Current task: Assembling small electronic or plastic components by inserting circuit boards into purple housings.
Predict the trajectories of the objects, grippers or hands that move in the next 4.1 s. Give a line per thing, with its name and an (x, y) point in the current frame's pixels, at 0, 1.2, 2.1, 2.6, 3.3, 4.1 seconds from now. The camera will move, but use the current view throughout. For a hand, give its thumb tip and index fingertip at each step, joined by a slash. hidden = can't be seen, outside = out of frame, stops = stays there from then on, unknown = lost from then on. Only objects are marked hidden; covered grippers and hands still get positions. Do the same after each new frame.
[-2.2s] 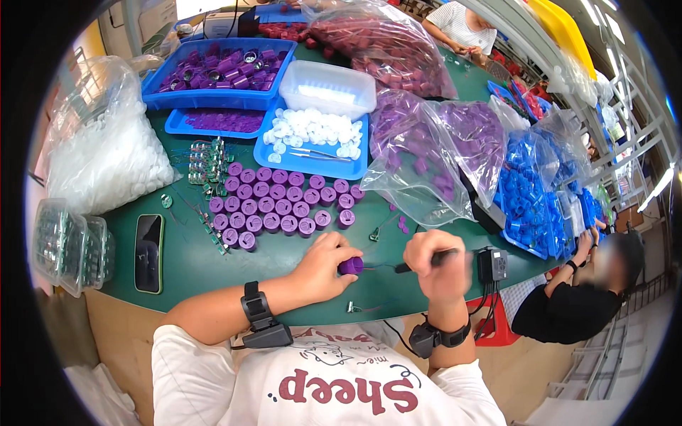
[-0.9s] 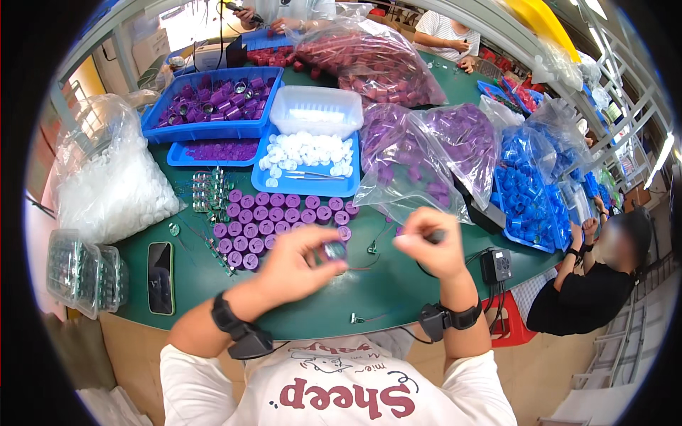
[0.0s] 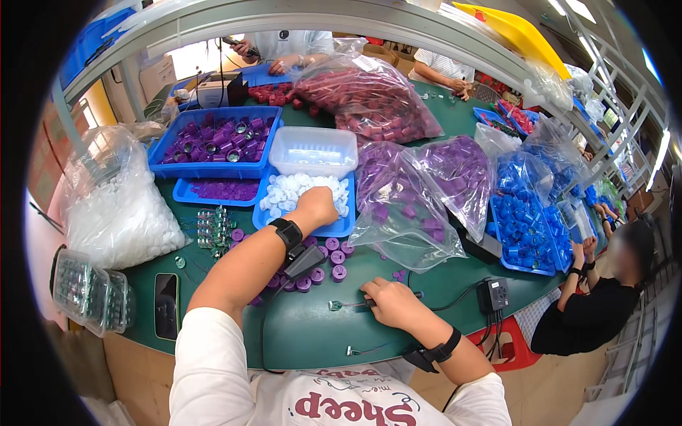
black pressing tool: (371, 301) (386, 299) (391, 298) (393, 306) (408, 303) (410, 305)
purple housing: (339, 273) hidden hidden hidden hidden (369, 278)
round green circuit board with wires: (368, 296) (361, 280) (361, 279) (366, 285) (399, 283) (388, 289)
white plastic disc: hidden (350, 270) (355, 278) (363, 282) (394, 281) (382, 284)
left hand: (335, 212)/(324, 208) (347, 275)/(348, 261) (353, 285)/(355, 274) (358, 297)/(363, 282) (343, 283)/(336, 269) (362, 288)/(370, 263)
right hand: (376, 303)/(371, 295) (371, 284)/(371, 273) (369, 281)/(370, 284) (374, 285)/(379, 281) (408, 288)/(404, 285) (393, 295)/(388, 295)

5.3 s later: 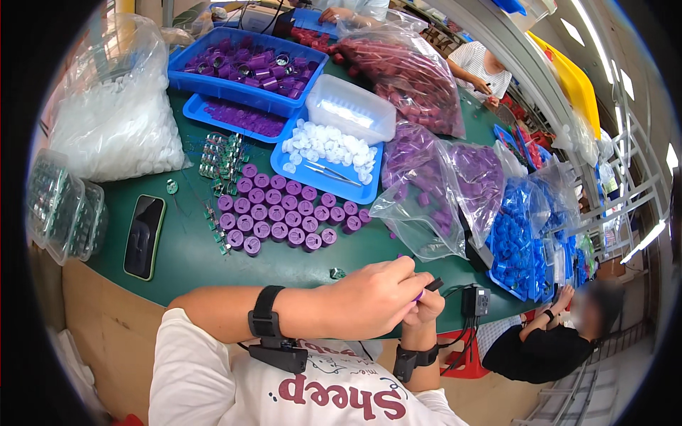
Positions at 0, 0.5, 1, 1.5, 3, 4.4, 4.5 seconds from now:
black pressing tool: (432, 286) (427, 290) (408, 300) (442, 266) (377, 256) (350, 271) (353, 270)
purple housing: (418, 295) (410, 298) (392, 277) (362, 260) (356, 262) hidden hidden
left hand: (413, 300)/(435, 278) (401, 301)/(416, 284) (382, 292)/(392, 274) (361, 268)/(368, 254) (362, 273)/(360, 258) (323, 144)/(323, 131) (330, 160)/(329, 151)
right hand: (423, 292)/(412, 286) (418, 289)/(405, 290) (401, 276)/(392, 285) (434, 250)/(422, 264) (392, 238)/(385, 260) (341, 276)/(348, 269) (345, 276)/(350, 268)

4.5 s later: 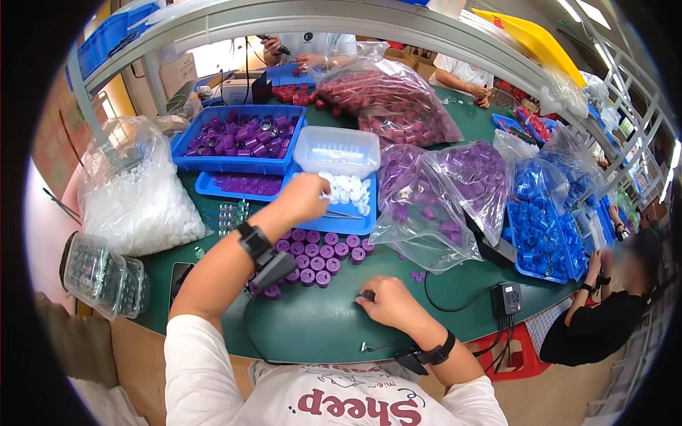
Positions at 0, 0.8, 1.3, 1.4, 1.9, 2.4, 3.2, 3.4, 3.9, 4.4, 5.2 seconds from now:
black pressing tool: (368, 295) (411, 288) (404, 289) (403, 289) (399, 291) (399, 289) (397, 297) (403, 296) (395, 302) (416, 299) (415, 301)
purple housing: hidden hidden hidden hidden hidden hidden hidden hidden hidden (334, 263) (383, 276)
round green circuit board with wires: hidden (386, 273) (377, 274) (376, 275) (369, 279) (368, 277) (376, 277) (377, 277) (381, 287) (410, 280) (401, 279)
white plastic disc: hidden (355, 240) (361, 271) (363, 273) (360, 273) (366, 274) (376, 276) (376, 277) (380, 288) (404, 280) (394, 278)
left hand: (326, 202)/(324, 194) (354, 241)/(357, 240) (362, 273)/(366, 269) (361, 278)/(366, 272) (358, 276)/(359, 268) (363, 283)/(363, 274) (361, 291)/(377, 270) (366, 298)/(377, 274) (371, 295)/(380, 283) (341, 268)/(346, 252) (375, 286)/(382, 263)
right hand: (361, 302)/(366, 294) (392, 277)/(389, 267) (385, 274)/(383, 267) (385, 274)/(382, 269) (379, 277)/(379, 275) (377, 276)/(378, 277) (382, 278)/(387, 274) (385, 278)/(390, 273) (391, 277)/(381, 278) (419, 285)/(412, 282) (406, 283)/(402, 278)

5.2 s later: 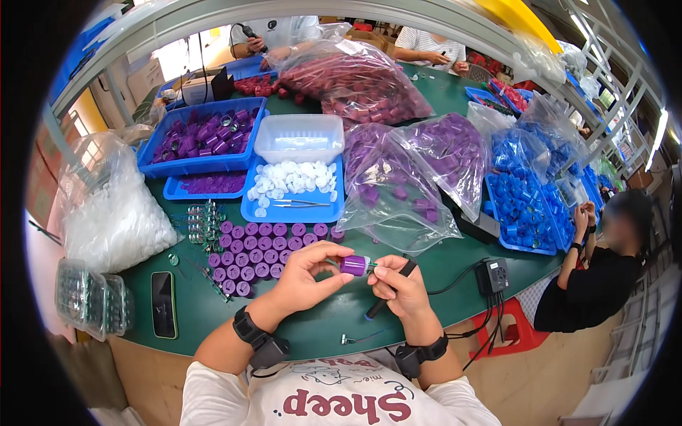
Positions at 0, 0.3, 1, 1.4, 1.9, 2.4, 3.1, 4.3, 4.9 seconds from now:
black pressing tool: (392, 289) (392, 292) (403, 277) (402, 282) (391, 288) (361, 282) (328, 293) (361, 303) (385, 258)
purple housing: (354, 265) (356, 276) (379, 293) (380, 296) (361, 284) (340, 292) (336, 297) hidden hidden
round green circuit board with wires: (344, 340) (344, 340) (344, 340) (344, 340) (344, 340) (344, 340) (344, 340) (352, 309) (353, 249)
left hand: (346, 277)/(351, 252) (350, 287)/(357, 263) (372, 298)/(375, 276) (368, 300)/(378, 279) (360, 293)/(360, 277) (348, 301)/(345, 282) (347, 300)/(344, 287) (328, 197)/(324, 192) (322, 217)/(328, 212)
right hand: (380, 270)/(376, 266) (377, 278)/(371, 273) (399, 285)/(384, 282) (398, 282)/(377, 291) (366, 286)/(365, 291) (388, 262)/(378, 291) (341, 282)/(357, 295) (360, 307)/(354, 301) (356, 250)/(352, 241)

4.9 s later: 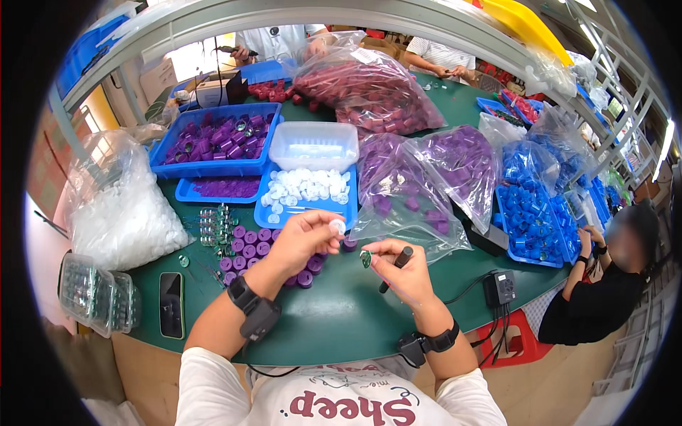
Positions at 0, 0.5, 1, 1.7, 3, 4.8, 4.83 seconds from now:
black pressing tool: (396, 268) (381, 287) (389, 284) (398, 292) (394, 306) (416, 291) (416, 291)
round green circuit board with wires: (365, 259) (356, 271) (360, 269) (369, 274) (381, 288) hidden hidden
white plastic disc: (337, 227) (343, 257) (352, 266) (366, 274) (377, 286) hidden hidden
left hand: (336, 226)/(341, 221) (342, 261)/(345, 260) (351, 274)/(352, 271) (358, 283)/(364, 269) (318, 275)/(308, 259) (379, 313)/(387, 296) (378, 314)/(387, 295)
right hand: (369, 260)/(365, 251) (361, 272)/(363, 268) (365, 271)/(367, 270) (373, 276)/(378, 268) (391, 293)/(385, 289) (405, 297)/(391, 299) (407, 297)/(392, 299)

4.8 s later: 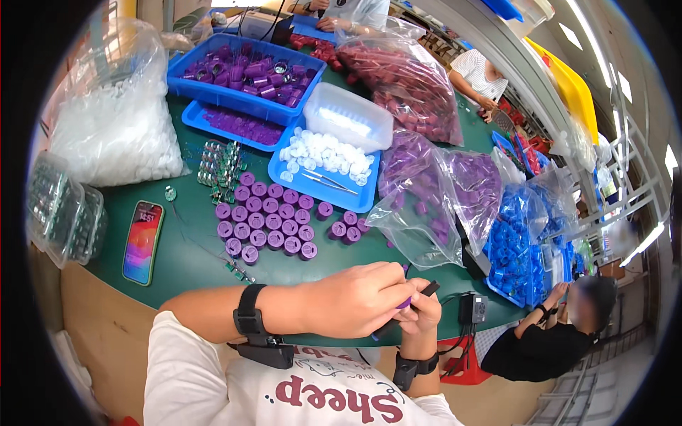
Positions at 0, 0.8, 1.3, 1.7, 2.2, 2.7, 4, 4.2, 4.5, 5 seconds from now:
black pressing tool: (426, 292) (424, 301) (425, 294) (425, 287) (405, 302) (407, 288) (359, 287) (352, 287) (400, 276) (391, 281)
purple housing: (403, 302) (400, 307) (403, 293) (406, 292) (399, 284) (377, 275) (342, 287) (342, 290) (347, 281) hidden
left hand: (398, 306)/(415, 290) (391, 314)/(412, 297) (398, 299)/(406, 285) (398, 297)/(405, 284) (394, 290)/(392, 280) (370, 284)/(373, 267) (346, 297)/(348, 286) (347, 297)/(347, 285) (351, 293)/(354, 275) (274, 78)/(252, 52)
right hand: (415, 295)/(402, 294) (412, 307)/(399, 306) (417, 293)/(401, 296) (423, 288)/(406, 292) (413, 278)/(402, 286) (383, 278)/(382, 285) (385, 283)/(377, 298) (382, 280)/(374, 295) (448, 269)/(418, 288) (395, 274)/(388, 285)

